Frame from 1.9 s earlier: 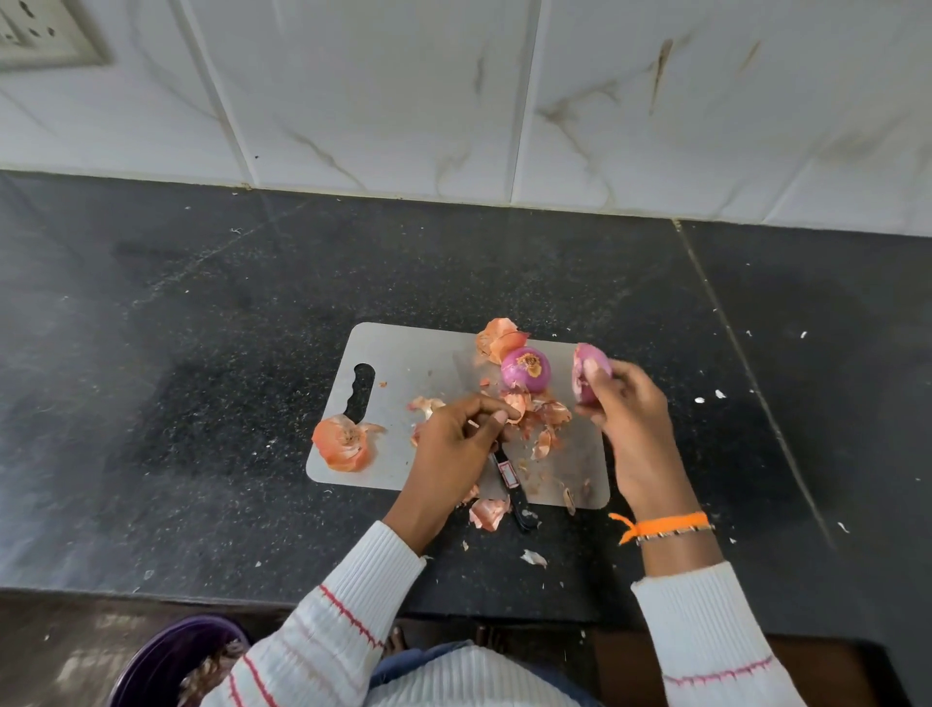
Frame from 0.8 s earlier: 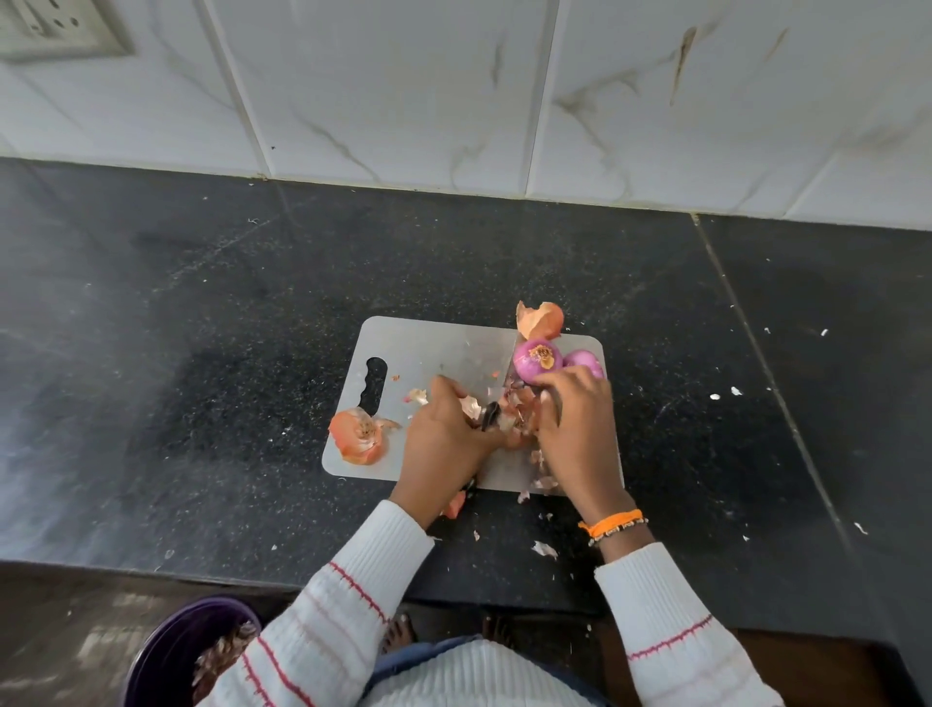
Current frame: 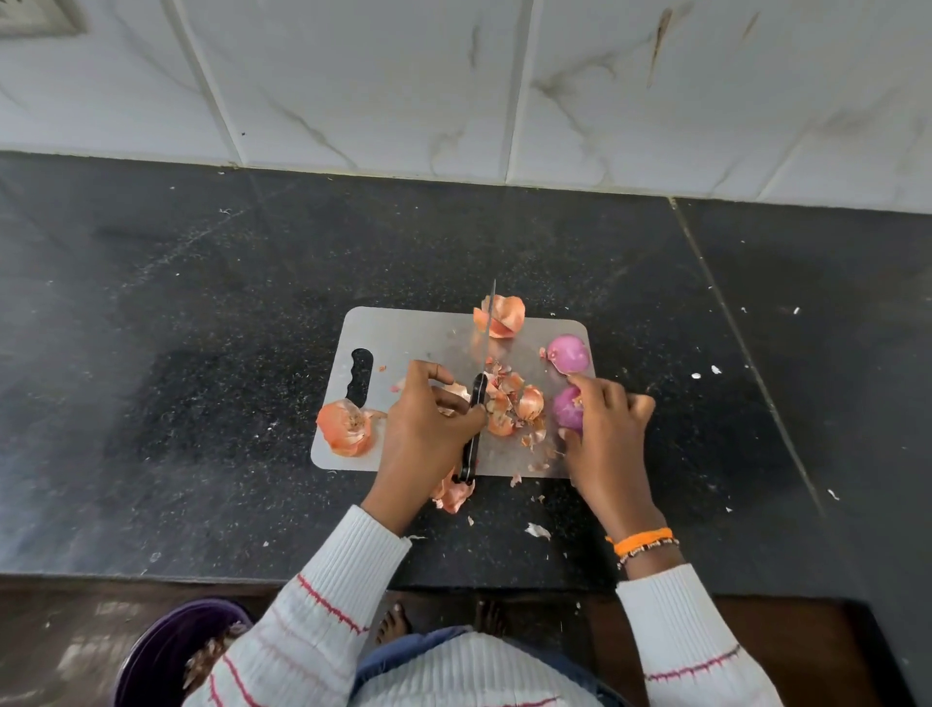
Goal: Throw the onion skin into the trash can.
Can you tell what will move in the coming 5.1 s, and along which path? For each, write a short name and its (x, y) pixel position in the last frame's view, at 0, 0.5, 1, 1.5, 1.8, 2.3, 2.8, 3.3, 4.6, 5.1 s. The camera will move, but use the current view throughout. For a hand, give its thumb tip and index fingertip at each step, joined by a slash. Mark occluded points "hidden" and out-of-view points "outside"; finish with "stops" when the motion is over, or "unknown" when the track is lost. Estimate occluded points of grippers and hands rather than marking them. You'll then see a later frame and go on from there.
large bunch of onion skins: (510, 402) (488, 403) (463, 386) (433, 383) (428, 364) (428, 364) (441, 392) (430, 388) (412, 391) (179, 591)
black-handled knife: (481, 382) (450, 368) (448, 366) (417, 350) (489, 371) (530, 398) stops
left hand: (487, 403)/(456, 379) (459, 392)/(423, 368) (453, 391)/(420, 367) (420, 378)/(391, 358) (499, 389)/(494, 371) (515, 416)/(514, 373) (422, 445)/(420, 418) (401, 476)/(357, 374) (392, 418)/(403, 394) (179, 644)/(170, 609)
right hand: (568, 429)/(570, 376) (488, 347)/(477, 314) (483, 403)/(478, 352) (443, 379)/(454, 338) (582, 373)/(579, 342) (547, 426)/(544, 414) (457, 448)/(459, 419) (439, 447)/(443, 315) (412, 397)/(393, 378) (165, 616)/(131, 602)

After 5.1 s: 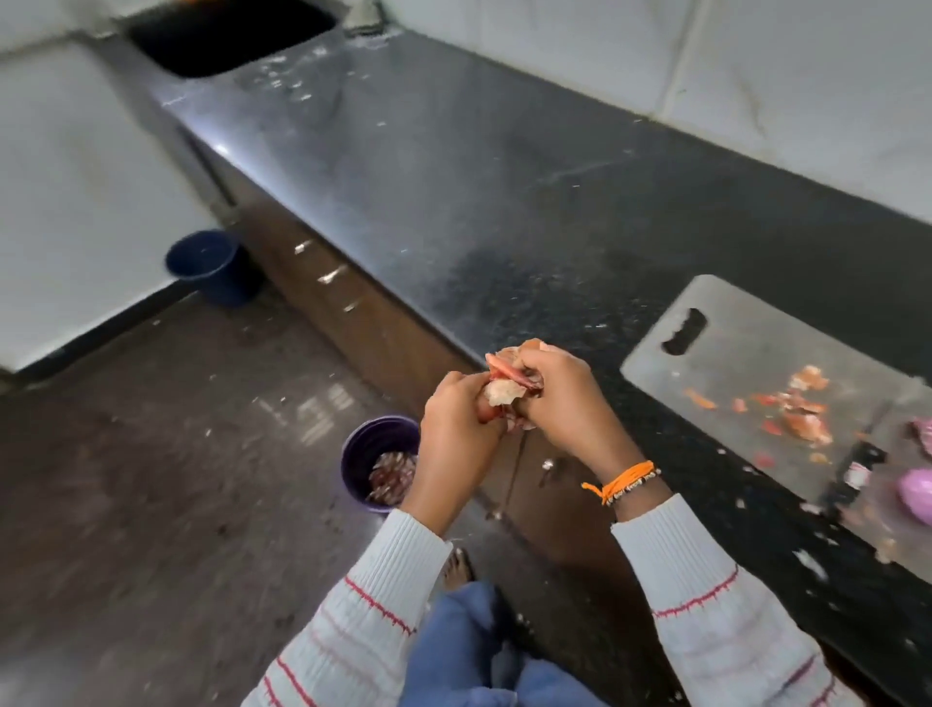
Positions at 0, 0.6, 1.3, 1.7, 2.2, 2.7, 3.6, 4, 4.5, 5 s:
large bunch of onion skins: (507, 388) (364, 452) (385, 470) (395, 472) stops
small bunch of onion skins: (794, 408) (794, 408) (794, 408) (794, 408) (794, 408) (794, 408) (744, 402) (758, 416) (749, 412) (747, 411)
black-handled knife: (869, 448) (869, 448) (869, 448) (869, 448) (869, 448) (869, 448) (869, 448) (865, 441) (798, 409) (796, 407)
left hand: (509, 415)/(513, 391) (354, 454)/(354, 439) (364, 465)/(367, 454) (335, 408)/(340, 401) (404, 361)/(414, 357) (653, 375)/(668, 373) (711, 381)/(758, 362) (734, 399)/(782, 399) (725, 395)/(770, 395) (721, 388)/(765, 388)
right hand: (507, 393)/(495, 371) (355, 450)/(344, 439) (376, 452)/(374, 448) (355, 408)/(344, 403) (416, 360)/(406, 353) (687, 385)/(678, 377) (786, 401)/(794, 352) (826, 476)/(858, 456) (767, 448)/(802, 407) (780, 439)/(816, 403)

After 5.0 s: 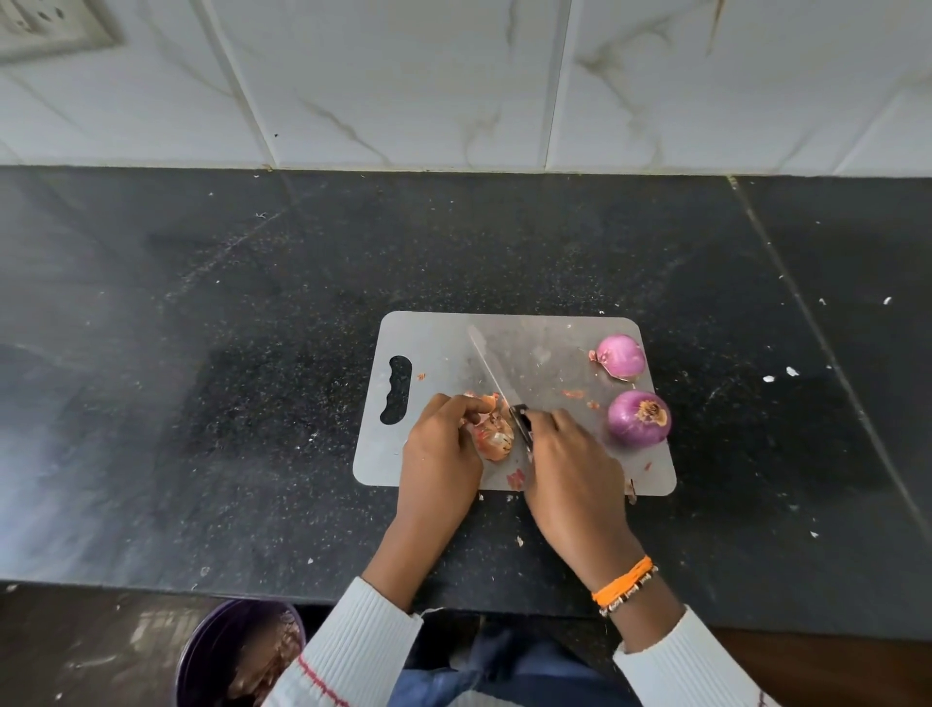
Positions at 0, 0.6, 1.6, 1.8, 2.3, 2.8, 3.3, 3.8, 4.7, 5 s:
small bunch of onion skins: (491, 429) (491, 427) (514, 428) (461, 408) (462, 409) (508, 427) (499, 410) (503, 419) (496, 428) (496, 428)
black-handled knife: (517, 410) (490, 342) stops
large peeled onion with root end: (638, 418) (638, 418) (638, 418) (635, 419) (628, 420) (605, 351) (599, 346) stops
small peeled pink onion: (620, 357) hidden (619, 334) (624, 327) stops
left hand: (454, 431)/(486, 407) (462, 428)/(484, 417) (505, 415)/(528, 408) (506, 419)/(534, 409) (515, 421)/(543, 412) (506, 426)/(516, 396) (521, 429)/(467, 381) (519, 427)/(471, 386) (458, 432)/(479, 421) (445, 430)/(465, 420)
right hand: (520, 453)/(526, 399) (597, 368)/(571, 344) (637, 336)/(619, 325) (597, 377)/(583, 376) (622, 431)/(617, 382) (628, 362)/(625, 317) (537, 436)/(539, 382) (520, 478)/(565, 425) (568, 443)/(533, 448) (525, 502)/(506, 523)

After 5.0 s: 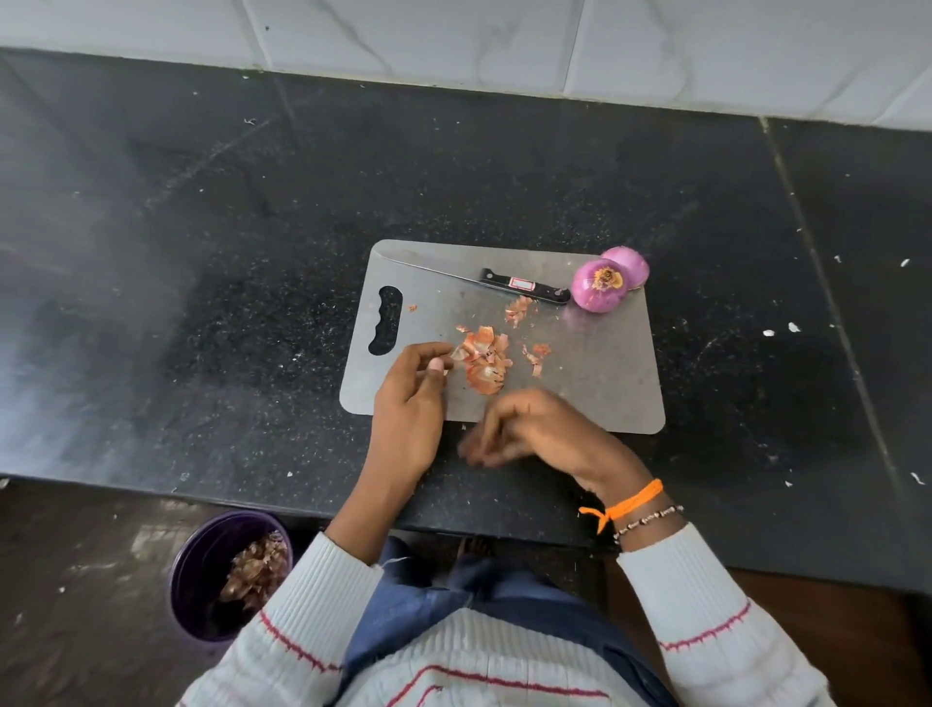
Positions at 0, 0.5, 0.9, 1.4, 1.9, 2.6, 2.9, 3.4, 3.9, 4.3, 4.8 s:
small bunch of onion skins: (484, 359) (473, 335) (494, 327) (500, 355) (499, 340) (486, 349) (491, 346) (308, 405) (46, 640) (184, 594) (187, 606)
left hand: (432, 358)/(453, 349) (434, 359)/(443, 346) (503, 381)/(468, 318) (485, 337)/(488, 309) (477, 377)/(476, 340) (448, 350)/(467, 347) (441, 354)/(462, 344) (268, 420)/(271, 403) (33, 665)/(26, 655) (151, 638)/(147, 626) (165, 622)/(167, 611)
right hand: (508, 435)/(487, 451) (539, 360)/(507, 352) (496, 369)/(528, 314) (530, 366)/(498, 321) (496, 368)/(504, 318) (486, 352)/(477, 354) (487, 350)/(487, 345) (296, 439)/(271, 429) (63, 641)/(56, 642) (185, 597)/(189, 594) (207, 570)/(210, 573)

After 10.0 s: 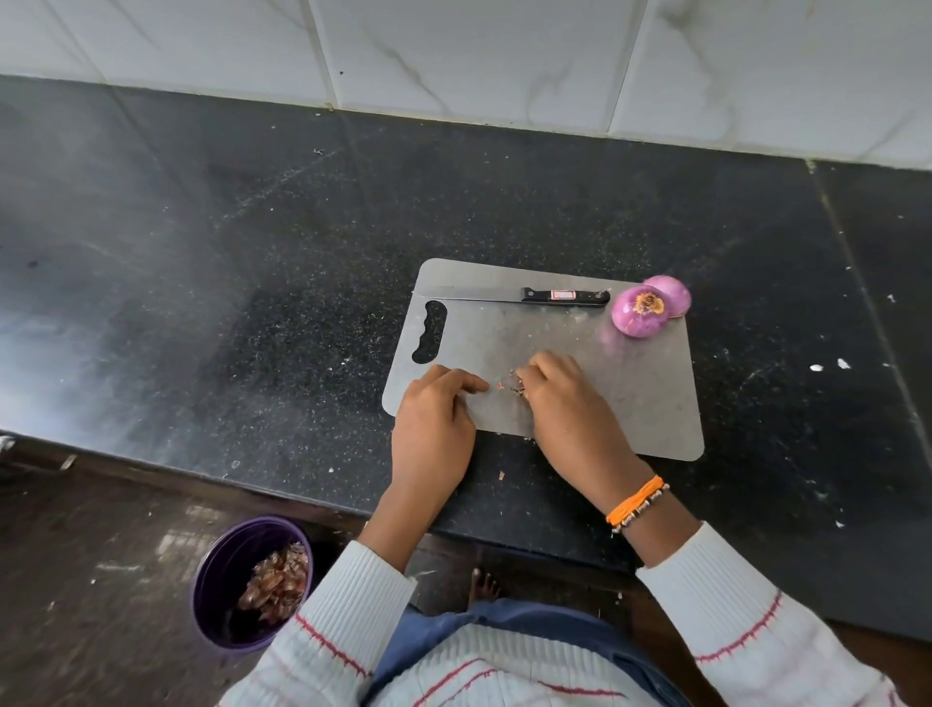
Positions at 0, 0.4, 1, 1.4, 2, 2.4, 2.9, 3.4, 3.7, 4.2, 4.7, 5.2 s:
pinch of onion skin scraps: (517, 383) (489, 382) (436, 380) (131, 527) (197, 578) (255, 572) hidden hidden hidden hidden hidden hidden
left hand: (447, 397)/(482, 387) (452, 398)/(489, 389) (388, 398)/(407, 390) (136, 565)/(139, 550) (158, 631)/(164, 617) (218, 635)/(223, 622) (179, 620)/(186, 606) (103, 583)/(117, 571) (183, 517)/(196, 510) (439, 404)/(459, 402) (480, 419)/(474, 359) (450, 410)/(462, 357)
right hand: (541, 395)/(520, 377) (542, 420)/(530, 404) (434, 385)/(428, 374) (136, 529)/(110, 522) (195, 583)/(188, 579) (259, 571)/(250, 570) (228, 570)/(204, 577) (122, 562)/(85, 567) (223, 500)/(179, 502) (510, 400)/(516, 371) (505, 411)/(512, 362) (522, 400)/(527, 365)

